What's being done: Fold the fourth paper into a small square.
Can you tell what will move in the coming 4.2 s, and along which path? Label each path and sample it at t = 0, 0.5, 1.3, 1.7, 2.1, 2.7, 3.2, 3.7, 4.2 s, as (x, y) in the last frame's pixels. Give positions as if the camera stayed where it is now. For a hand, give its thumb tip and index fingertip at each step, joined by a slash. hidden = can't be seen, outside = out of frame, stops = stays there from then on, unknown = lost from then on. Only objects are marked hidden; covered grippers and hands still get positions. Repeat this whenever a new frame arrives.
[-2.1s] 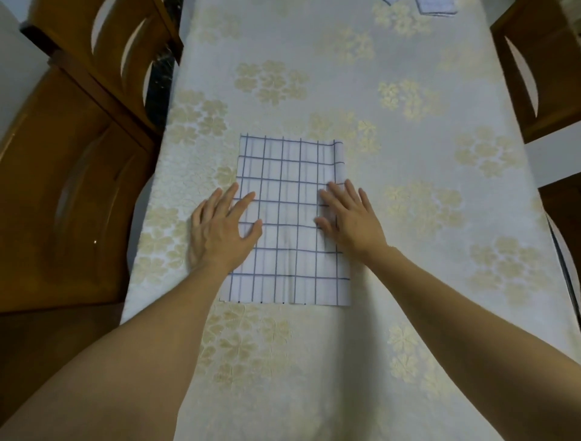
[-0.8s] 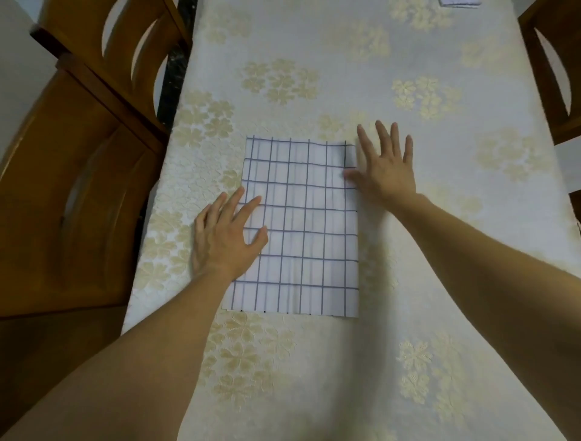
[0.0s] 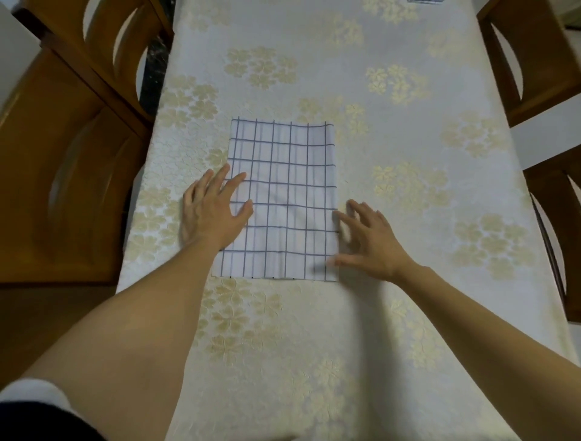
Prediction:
white paper with blue grid: (280, 198) (286, 208) (355, 234) (358, 198) (363, 194) (363, 194) (359, 195) (360, 195) (364, 186)
left hand: (248, 200)/(240, 173) (324, 204)/(347, 172) (344, 178)/(334, 182) (307, 140)/(300, 147) (349, 162)/(347, 143) (350, 175)/(347, 142) (358, 190)/(346, 156) (362, 196)/(348, 155) (358, 184)/(345, 155)
right hand: (328, 256)/(340, 207) (335, 231)/(346, 240) (417, 193)/(419, 193) (412, 152)/(410, 150) (350, 177)/(351, 154) (395, 168)/(430, 149) (421, 180)/(433, 201) (417, 197)/(422, 208) (434, 166)/(418, 171)

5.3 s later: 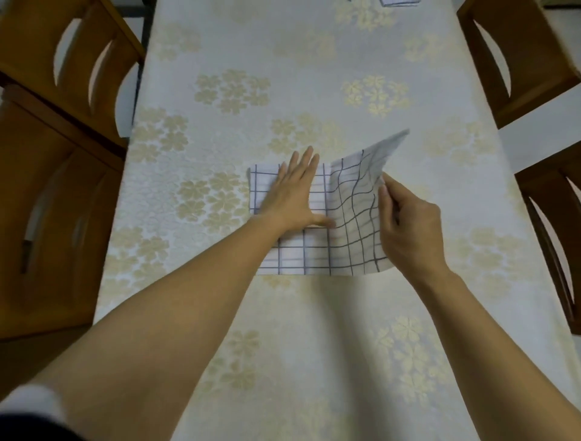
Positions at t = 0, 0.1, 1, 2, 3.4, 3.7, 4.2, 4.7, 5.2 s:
white paper with blue grid: (330, 216) (320, 221) (291, 219) (292, 224) (306, 233) (337, 222) (324, 219) stops
left hand: (335, 221)/(312, 156) (314, 193)/(301, 169) (260, 172)/(252, 166) (326, 197)/(334, 173) (324, 191)/(317, 183) (294, 179)/(289, 183) (307, 198)/(302, 171) (306, 206)/(309, 179) (322, 214)/(312, 179)
right hand: (385, 187)/(375, 171) (357, 185)/(351, 164) (319, 217)/(320, 192) (330, 215)/(332, 195) (337, 219)/(348, 232) (363, 182)/(365, 182) (321, 203)/(326, 180) (318, 201)/(323, 176) (353, 184)/(367, 192)

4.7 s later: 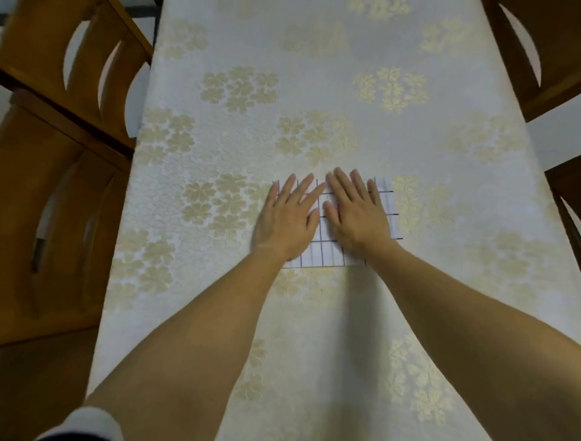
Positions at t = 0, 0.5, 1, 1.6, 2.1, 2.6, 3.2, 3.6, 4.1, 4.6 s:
white paper with blue grid: (332, 223) (332, 223) (335, 222) (312, 223) (301, 215) (302, 225) (302, 226) (302, 226) (300, 232) (315, 233)
left hand: (315, 209)/(318, 180) (331, 218)/(321, 180) (328, 259)/(320, 179) (290, 207)/(270, 164) (262, 220)/(269, 190) (269, 222)/(270, 196) (274, 219)/(251, 179) (313, 242)/(304, 191) (316, 212)/(329, 178) (321, 194)/(318, 190)
right hand: (327, 204)/(332, 177) (365, 185)/(380, 193) (376, 217)/(381, 218) (342, 192)/(349, 182) (282, 220)/(293, 194) (301, 212)/(297, 195) (300, 244)/(311, 184) (316, 255)/(321, 189) (340, 256)/(335, 231) (336, 214)/(347, 223)

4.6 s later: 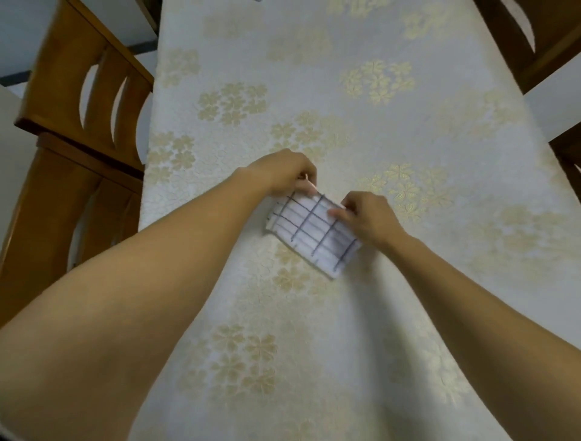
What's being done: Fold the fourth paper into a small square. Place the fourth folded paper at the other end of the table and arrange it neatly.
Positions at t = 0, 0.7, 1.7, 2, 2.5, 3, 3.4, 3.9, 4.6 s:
white paper with blue grid: (314, 229) (333, 225) (333, 225) (337, 232) (371, 253) outside outside hidden hidden
left hand: (314, 191)/(311, 187) (313, 226)/(315, 194) (299, 210)/(292, 194) (311, 219)/(293, 209) (329, 232)/(325, 233) outside outside unknown
right hand: (331, 209)/(344, 216) (324, 218)/(327, 189) (352, 206)/(355, 190) (340, 216)/(355, 207) (399, 236)/(414, 249) outside unknown

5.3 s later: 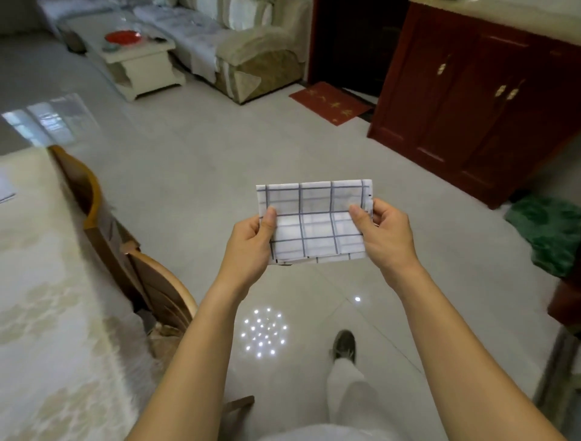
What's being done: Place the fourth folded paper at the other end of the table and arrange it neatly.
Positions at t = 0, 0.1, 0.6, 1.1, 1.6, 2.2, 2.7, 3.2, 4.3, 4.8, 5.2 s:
white paper with blue grid: (315, 222) (293, 204) (249, 116) (206, 96) (142, 54) (48, 31) outside outside outside outside outside
left hand: (270, 209)/(288, 232) (250, 197)/(266, 222) (224, 111)/(229, 117) (175, 95)/(178, 96) (113, 47)/(115, 57) (19, 23)/(21, 24) outside outside outside outside outside
right hand: (352, 207)/(348, 210) (325, 188)/(321, 190) (269, 98)/(266, 102) (221, 81)/(221, 85) (159, 39)/(160, 41) (57, 15)/(61, 21) outside outside outside outside outside

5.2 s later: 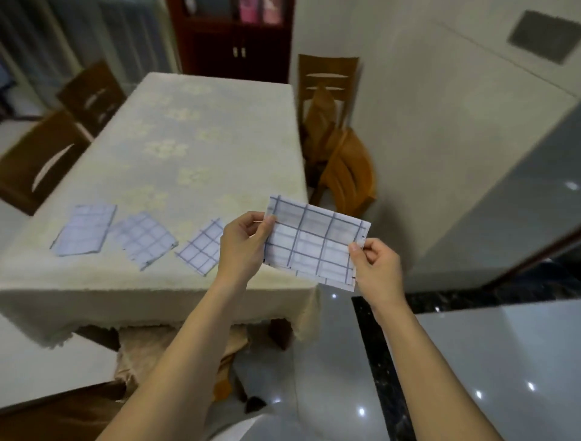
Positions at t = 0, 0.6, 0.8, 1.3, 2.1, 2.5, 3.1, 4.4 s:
white paper with blue grid: (315, 243) (257, 240) (251, 249) (252, 252) (265, 252) stops
left hand: (270, 217)/(277, 223) (224, 234)/(220, 241) (225, 252)/(222, 259) (236, 264)/(217, 267) (241, 264)/(242, 267) (244, 262)/(243, 266) (194, 241)/(180, 233) (195, 260)/(184, 263)
right hand: (351, 245)/(349, 252) (281, 222)/(282, 226) (266, 225)/(266, 228) (260, 230)/(252, 216) (250, 232)/(250, 228) (254, 230)/(255, 226) (218, 226)/(215, 218) (212, 221)/(211, 214)

